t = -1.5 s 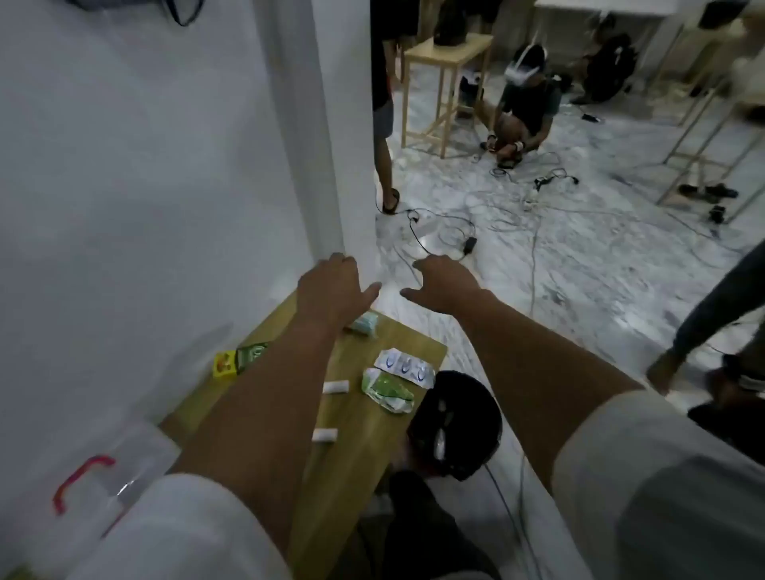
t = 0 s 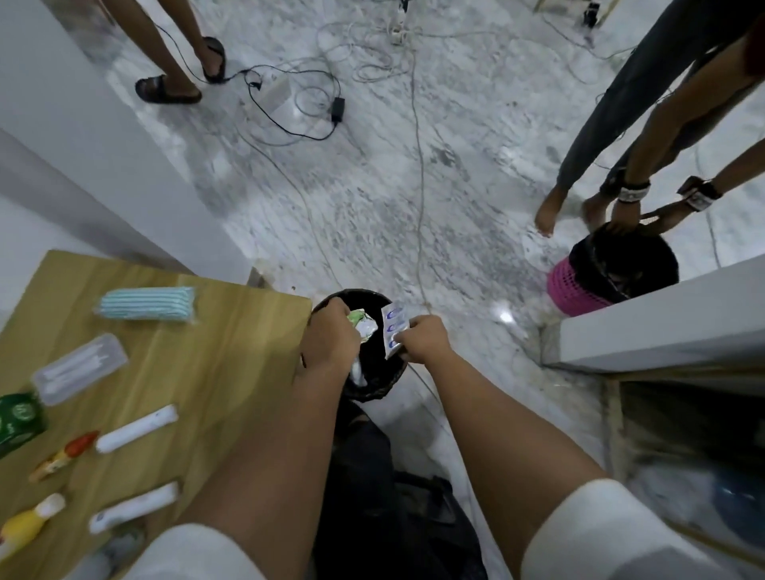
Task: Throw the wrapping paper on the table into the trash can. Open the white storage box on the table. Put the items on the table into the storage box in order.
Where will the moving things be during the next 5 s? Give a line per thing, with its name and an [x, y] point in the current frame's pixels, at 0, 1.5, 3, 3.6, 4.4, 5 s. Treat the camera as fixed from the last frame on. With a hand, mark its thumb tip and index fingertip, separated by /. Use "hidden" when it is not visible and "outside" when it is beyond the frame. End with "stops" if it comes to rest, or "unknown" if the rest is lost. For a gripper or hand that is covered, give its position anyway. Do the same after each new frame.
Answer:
green and yellow carton: [17, 422] [17, 422] [17, 422] [17, 422] outside outside
left hand: [338, 326]/[343, 312] outside outside outside outside outside
right hand: [404, 351]/[417, 336] outside outside outside [11, 466]/outside outside

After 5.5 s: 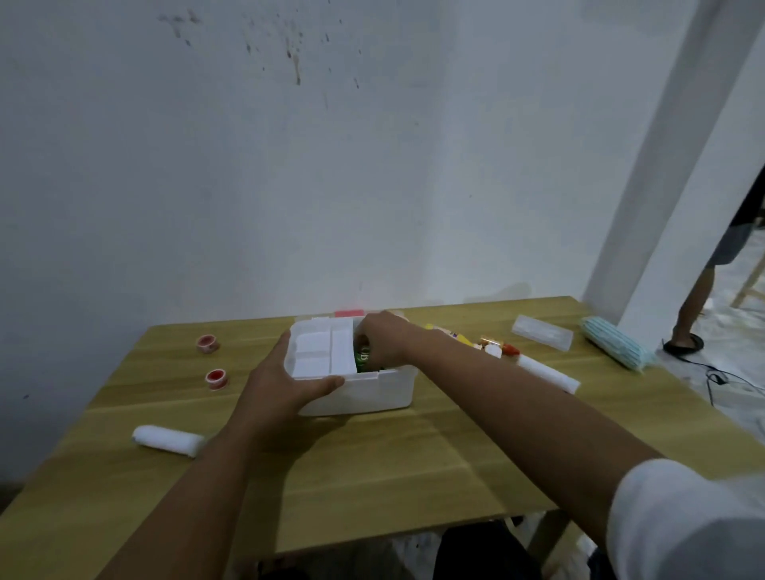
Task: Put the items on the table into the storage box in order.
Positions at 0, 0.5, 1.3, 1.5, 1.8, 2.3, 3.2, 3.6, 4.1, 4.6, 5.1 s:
clear plastic case: [543, 332] [536, 331] [526, 328] [501, 288] [394, 312] [362, 352] hidden hidden hidden hidden hidden
pack of blue face masks: [616, 343] [616, 343] [616, 343] [616, 343] [616, 343] [616, 343] [598, 327] [567, 297] [392, 351] [362, 359] hidden
right hand: [371, 359]/[366, 353] [419, 290]/[418, 288] [540, 351]/[546, 331] [511, 315]/[521, 287] [423, 326]/[410, 298] [364, 369]/[353, 340] [601, 339]/[611, 329] [570, 318]/[582, 305] [407, 355]/[395, 333] [371, 366]/[372, 359] [469, 365]/[479, 348]

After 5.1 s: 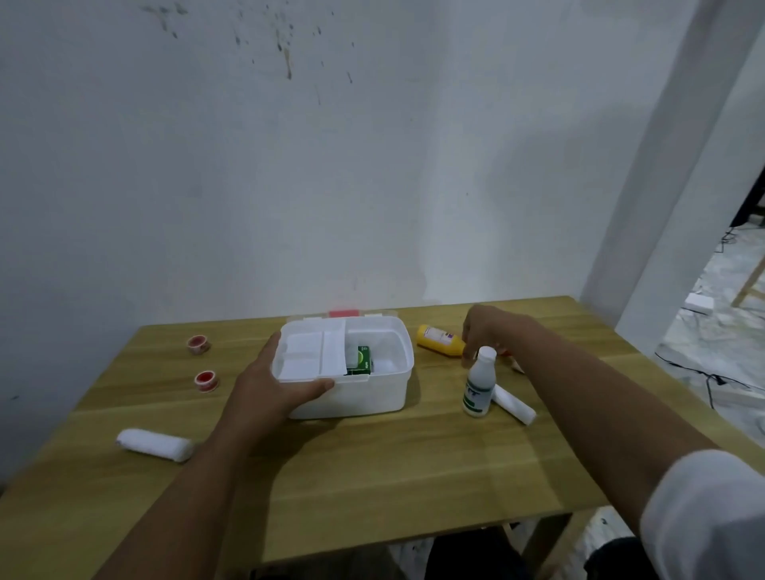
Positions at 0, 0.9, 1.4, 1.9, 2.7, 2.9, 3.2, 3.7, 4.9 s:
yellow bottle with white cap: [441, 341] [384, 342] [381, 333] stops
white bottle with green label: [479, 383] [479, 383] [479, 383] [429, 313] [390, 346] stops
small bottle with red cap: [497, 347] [497, 347] [497, 347] [497, 347] [497, 347] [482, 344] [475, 336] [367, 337] [372, 363]
right hand: [465, 365]/[475, 348] [385, 325]/[378, 308] [455, 357]/[464, 331] [432, 295]/[431, 283] [439, 302]/[441, 304] [487, 344]/[493, 342] [473, 337]/[485, 339] [369, 333]/[361, 321] [483, 392]/[525, 373]

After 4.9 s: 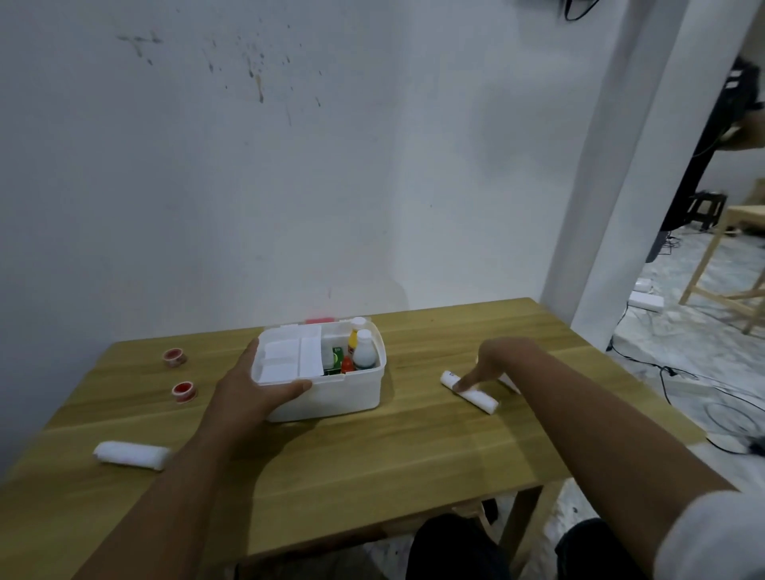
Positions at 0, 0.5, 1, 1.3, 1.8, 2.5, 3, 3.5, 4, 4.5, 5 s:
pair of thin white bandage rolls: [477, 389] [424, 356] [362, 328] [364, 341] [360, 347] [354, 360] stops
pair of red and white tape rolls: [179, 374] [179, 374] [179, 374] [179, 374] [179, 374] [179, 374] [179, 374] [186, 364] [196, 368] [268, 347] [272, 359]
left hand: [309, 384]/[274, 335] [310, 382]/[274, 334] [309, 383]/[274, 335] [309, 383]/[273, 335] [309, 383]/[273, 336] [310, 381]/[277, 333] [259, 389]/[230, 344] [196, 365]/[182, 352] [216, 375]/[195, 364] [287, 352]/[273, 334] [308, 366]/[283, 348]
right hand: [451, 387]/[489, 368] [410, 358]/[426, 348] [349, 321]/[367, 298] [352, 342]/[369, 321] [355, 353]/[354, 332] [356, 346]/[363, 340] [354, 378]/[366, 319] [355, 377]/[354, 318] [352, 374]/[356, 317] stops

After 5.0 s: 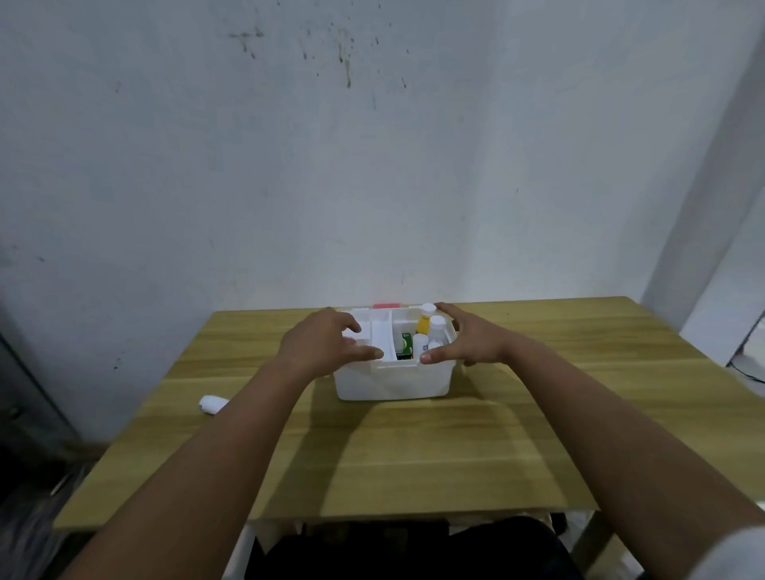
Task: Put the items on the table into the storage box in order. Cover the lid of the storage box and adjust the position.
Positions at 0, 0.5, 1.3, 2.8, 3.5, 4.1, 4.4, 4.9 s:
white storage box with clear lid and red handle: [393, 355] [393, 352] [391, 354] [393, 355] [395, 368] [402, 360] [410, 339] [415, 302]
thick white gauze roll: [214, 404] [214, 404] [335, 333] [381, 348] hidden hidden hidden hidden
left hand: [381, 350]/[358, 331] [302, 336]/[301, 340] [351, 302]/[328, 298] [337, 245]/[344, 276] [369, 318]/[352, 307] [398, 389]/[362, 309] [402, 367]/[371, 293] [406, 321]/[381, 263]
right hand: [420, 360]/[433, 306] [421, 360]/[433, 306] [420, 360]/[432, 306] [430, 239]/[428, 273] [409, 330]/[428, 310] [409, 380]/[440, 314] [423, 366]/[443, 299] [427, 323]/[443, 269]

